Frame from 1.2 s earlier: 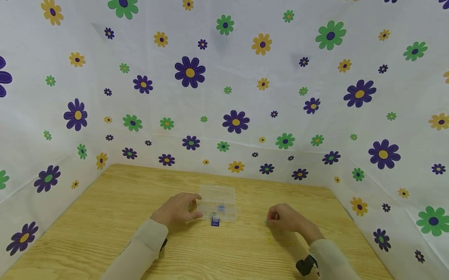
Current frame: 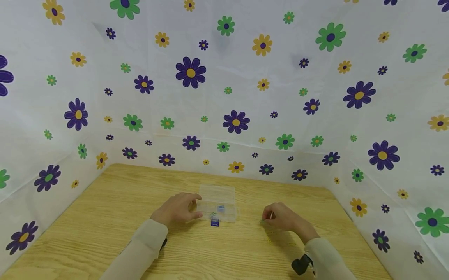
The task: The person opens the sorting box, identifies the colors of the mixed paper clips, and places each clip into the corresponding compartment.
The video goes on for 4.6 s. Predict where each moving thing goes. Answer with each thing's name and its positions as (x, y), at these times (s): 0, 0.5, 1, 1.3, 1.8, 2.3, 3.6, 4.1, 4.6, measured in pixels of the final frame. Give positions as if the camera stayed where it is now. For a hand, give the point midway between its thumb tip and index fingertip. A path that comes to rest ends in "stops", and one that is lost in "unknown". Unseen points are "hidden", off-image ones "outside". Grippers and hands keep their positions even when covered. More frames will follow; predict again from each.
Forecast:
green paper clip: (262, 222) (260, 223) (259, 222) (257, 223) (257, 222) (255, 222) (246, 217) (240, 214) (230, 212)
right hand: (263, 219) (263, 219) (261, 219) (260, 219) (259, 219) (258, 219) (249, 212) (242, 210) (233, 209)

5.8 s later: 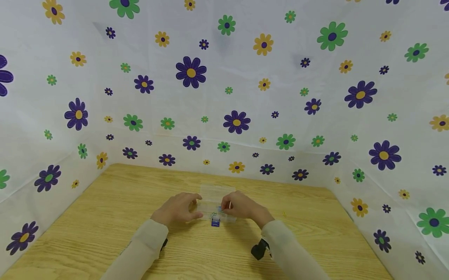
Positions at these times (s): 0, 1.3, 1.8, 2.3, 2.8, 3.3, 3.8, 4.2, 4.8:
green paper clip: (221, 212) (217, 214) (213, 213) stops
right hand: (224, 209) (221, 210) (218, 210) (214, 209) (215, 211) (216, 210) (218, 208) (239, 204) (268, 206)

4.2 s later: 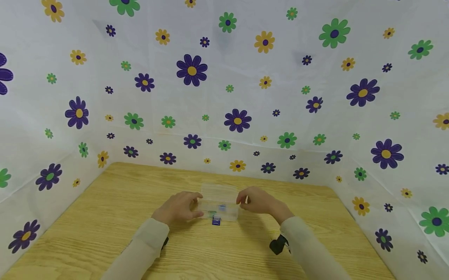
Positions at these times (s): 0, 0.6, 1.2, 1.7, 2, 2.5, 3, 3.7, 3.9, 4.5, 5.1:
yellow paper clip: (285, 214) (285, 214) (285, 214) (284, 212) (282, 212) (277, 213) (267, 207) (254, 205) (251, 205) (245, 206) (242, 207)
right hand: (240, 203) (269, 204) (282, 207) (282, 209) (282, 210) (278, 209) (267, 204) (254, 201) (252, 201) (246, 203) (244, 204)

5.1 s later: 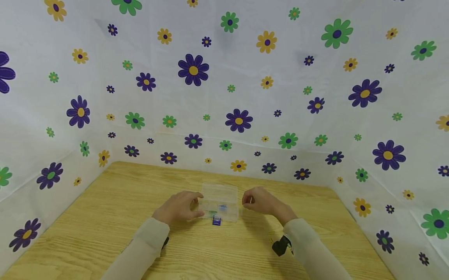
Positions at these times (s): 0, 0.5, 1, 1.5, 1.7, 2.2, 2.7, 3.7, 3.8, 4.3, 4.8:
yellow paper clip: (243, 207) (238, 208) (233, 212) stops
yellow paper clip: (272, 232) (272, 232) (272, 232) (272, 232) (272, 232) (272, 232) (272, 232) (272, 232) (272, 232) (269, 231) (261, 223)
right hand: (245, 204) (240, 206) (236, 209) (236, 210) (236, 210) (238, 208) (252, 211) (271, 226) (271, 228) (271, 228) (262, 220)

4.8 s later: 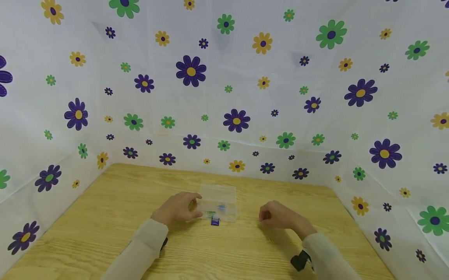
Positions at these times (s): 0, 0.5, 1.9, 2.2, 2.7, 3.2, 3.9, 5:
yellow paper clip: (260, 222) (246, 215) hidden hidden hidden hidden hidden hidden
yellow paper clip: (270, 240) (270, 240) (270, 240) (270, 240) (270, 240) (270, 237) (258, 225) (242, 212)
right hand: (261, 220) (248, 212) (247, 217) (258, 224) (268, 232) (271, 235) (261, 221) (243, 209)

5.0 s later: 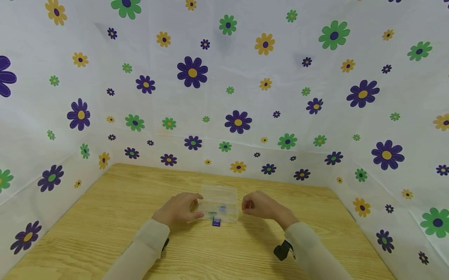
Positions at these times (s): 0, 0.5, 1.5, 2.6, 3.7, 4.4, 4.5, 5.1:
yellow paper clip: (243, 213) (235, 210) (234, 214) stops
yellow paper clip: hidden hidden hidden (291, 242) (286, 235) (255, 218) (251, 217) (236, 213)
right hand: (244, 209) (236, 207) (237, 210) (286, 236) (286, 233) (256, 215) (251, 214) (239, 210)

